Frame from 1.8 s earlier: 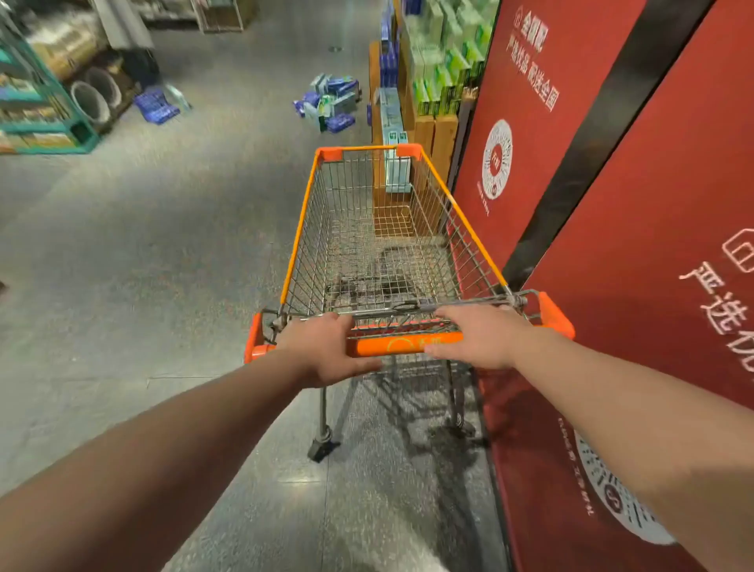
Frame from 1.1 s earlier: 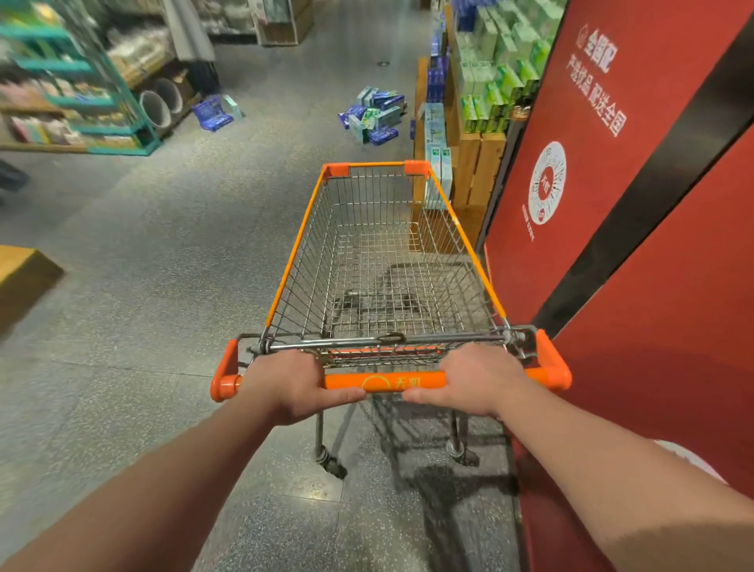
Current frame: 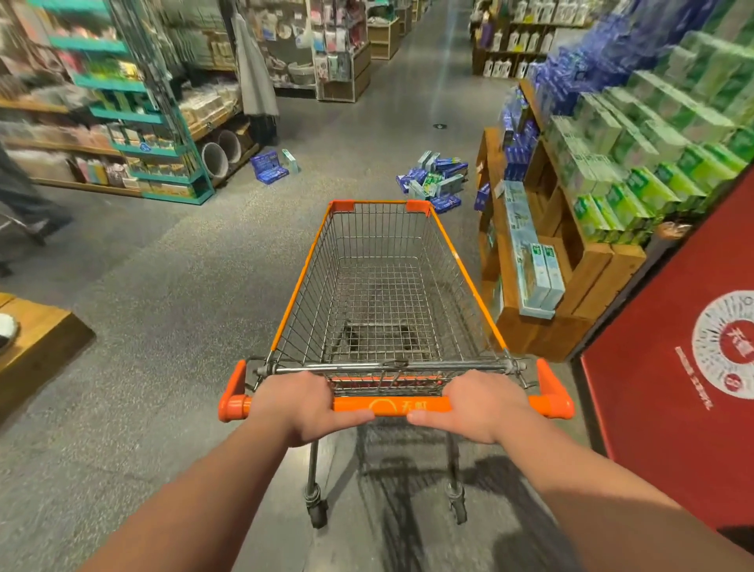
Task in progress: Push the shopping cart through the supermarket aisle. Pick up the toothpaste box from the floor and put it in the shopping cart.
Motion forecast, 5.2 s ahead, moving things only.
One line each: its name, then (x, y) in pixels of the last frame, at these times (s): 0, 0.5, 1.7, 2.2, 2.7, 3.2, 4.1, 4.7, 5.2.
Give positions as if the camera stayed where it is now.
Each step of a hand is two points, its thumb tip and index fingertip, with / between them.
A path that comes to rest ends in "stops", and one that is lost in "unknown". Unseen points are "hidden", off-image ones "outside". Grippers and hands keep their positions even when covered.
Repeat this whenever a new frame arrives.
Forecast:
orange-trimmed shopping cart: (384, 313) (341, 191) (296, 82) (290, 66) (289, 60) (341, 186) stops
left hand: (375, 421)/(309, 416) (328, 247)/(294, 255) (283, 107)/(264, 115) (280, 86)/(264, 93) (276, 77)/(264, 87) (296, 57)/(295, 64) (391, 57)/(389, 61) (419, 86)/(416, 87) (424, 145)/(420, 147)
right hand: (409, 422)/(460, 417) (348, 245)/(383, 256) (293, 104)/(315, 118) (289, 85)/(309, 98) (286, 78)/(305, 91) (305, 59)/(319, 68) (403, 59)/(416, 59) (429, 82)/(436, 80) (433, 142)/(437, 142)

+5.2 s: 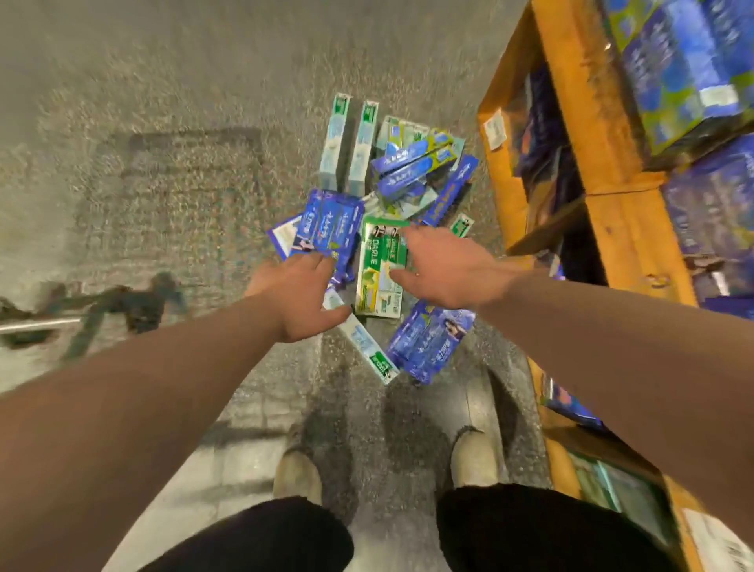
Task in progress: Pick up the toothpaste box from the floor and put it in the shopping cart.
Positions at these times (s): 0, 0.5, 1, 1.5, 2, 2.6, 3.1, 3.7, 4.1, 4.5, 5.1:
pale blue Darlie toothpaste box: (362, 339) (366, 345) (361, 345) (354, 343) (351, 339) (348, 365) (347, 360) (350, 352) (353, 347) (301, 352) hidden
green and pale blue Darlie toothpaste box: (382, 267) (382, 267) (381, 268) (375, 266) (378, 299) (340, 334) (348, 340) (347, 334) (350, 327) (288, 304) hidden
left hand: (354, 308)/(330, 263) (352, 351)/(368, 316) (343, 330)/(350, 326) (340, 338)/(349, 325) (338, 339)/(341, 323) (334, 363)/(334, 349) (342, 363)/(340, 318) (334, 364)/(335, 319) (339, 354)/(334, 317) (268, 377)/(255, 296) unknown
right hand: (392, 269)/(408, 238) (369, 282)/(376, 264) (374, 275)/(409, 246) (372, 271)/(403, 252) (371, 305)/(382, 289) (354, 346)/(347, 328) (359, 381)/(355, 321) (365, 367)/(352, 315) (365, 351)/(360, 316) (332, 361)/(309, 281) unknown

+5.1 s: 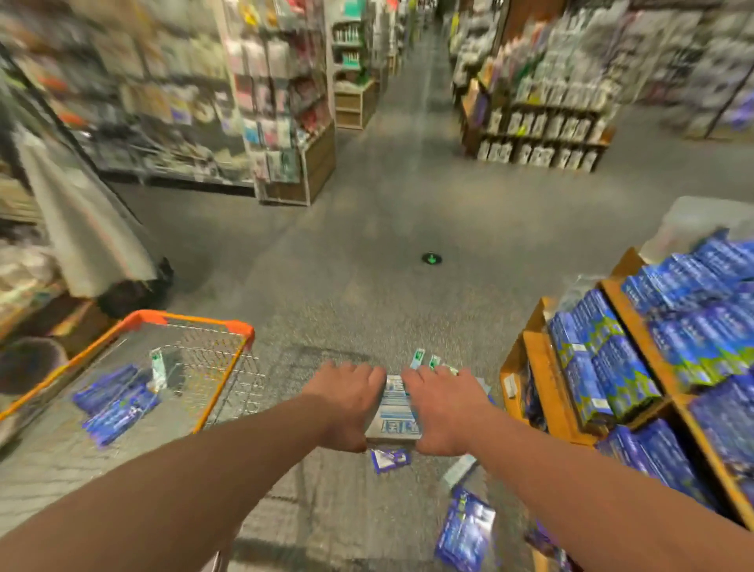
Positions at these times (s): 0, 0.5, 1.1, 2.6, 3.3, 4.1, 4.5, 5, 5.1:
pale blue Darlie toothpaste box: (395, 425) (227, 549) outside outside outside outside outside hidden hidden
green and pale blue Darlie toothpaste box: (395, 393) (225, 494) outside (113, 542) (100, 550) (95, 560) (95, 560) hidden hidden
left hand: (372, 436)/(374, 382) outside/(193, 468) outside (92, 553)/(115, 515) outside/(105, 527) outside/(50, 448) outside/(288, 538) (447, 456)/(452, 404) (464, 438)/(467, 390)
right hand: (406, 445)/(407, 381) outside/(248, 466) outside outside/(133, 518) outside/(124, 528) outside/(84, 497) outside (499, 492)/(524, 433) (512, 466)/(535, 417)

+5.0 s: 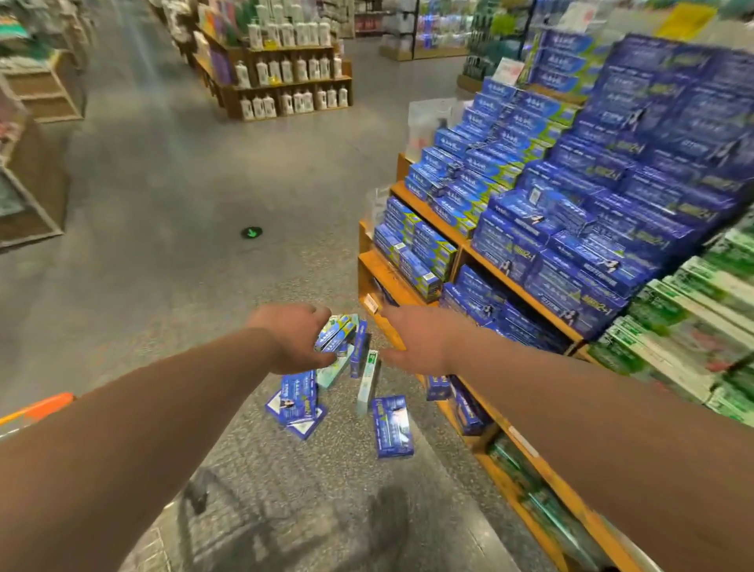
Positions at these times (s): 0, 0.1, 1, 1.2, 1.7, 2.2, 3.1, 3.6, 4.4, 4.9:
dark blue toothpaste multipack box: (392, 426) (392, 426) (392, 426) (392, 426) (392, 426) (393, 427) (390, 412) (371, 386) stops
left hand: (338, 354)/(323, 318) (344, 336)/(330, 303) (358, 333)/(348, 322) (362, 364)/(354, 354) (376, 377)/(368, 367) (371, 384)/(364, 367) (368, 387)/(367, 363) (369, 375)/(361, 379) (366, 393)/(357, 382) (364, 392)/(357, 380)
right hand: (382, 349)/(380, 302) (383, 330)/(383, 290) (375, 329)/(380, 325) (378, 359)/(381, 353) (383, 380)/(389, 374) (380, 410)/(392, 387) (384, 396)/(378, 385) (384, 372)/(381, 367) (370, 388)/(360, 373) (369, 389)/(363, 374)

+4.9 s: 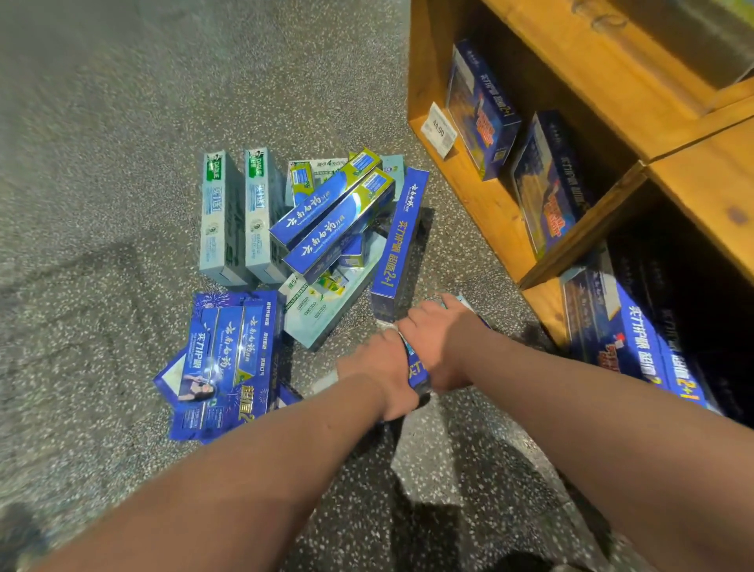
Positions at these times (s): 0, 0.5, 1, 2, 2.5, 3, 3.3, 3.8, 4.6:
pale blue Darlie toothpaste box: (386, 340) (232, 215) hidden hidden hidden hidden hidden hidden hidden

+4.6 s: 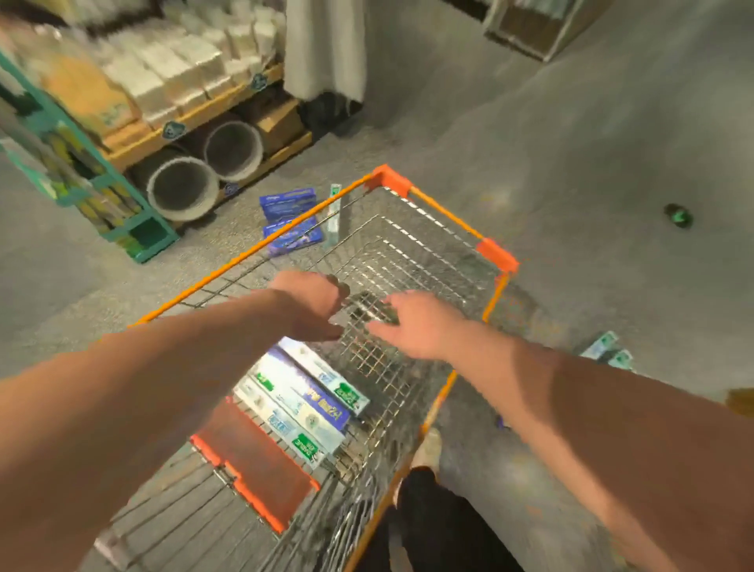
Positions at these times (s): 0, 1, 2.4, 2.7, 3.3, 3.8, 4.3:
dark blue toothpaste multipack box: (541, 397) (541, 397) (535, 400) (533, 399) (525, 399) stops
blue toothpaste box with white label: (514, 400) (514, 400) (514, 400) (514, 400) (509, 419) hidden hidden
left hand: (347, 329)/(340, 299) outside (545, 384)/(536, 369) (534, 401)/(532, 381) (526, 407)/(520, 394) (529, 391)/(525, 385) (521, 401)/(538, 376)
right hand: (368, 323)/(389, 303) outside (561, 389)/(572, 389) (553, 397)/(579, 398) (542, 400)/(553, 383) (544, 401)/(545, 378) (529, 404)/(531, 407)

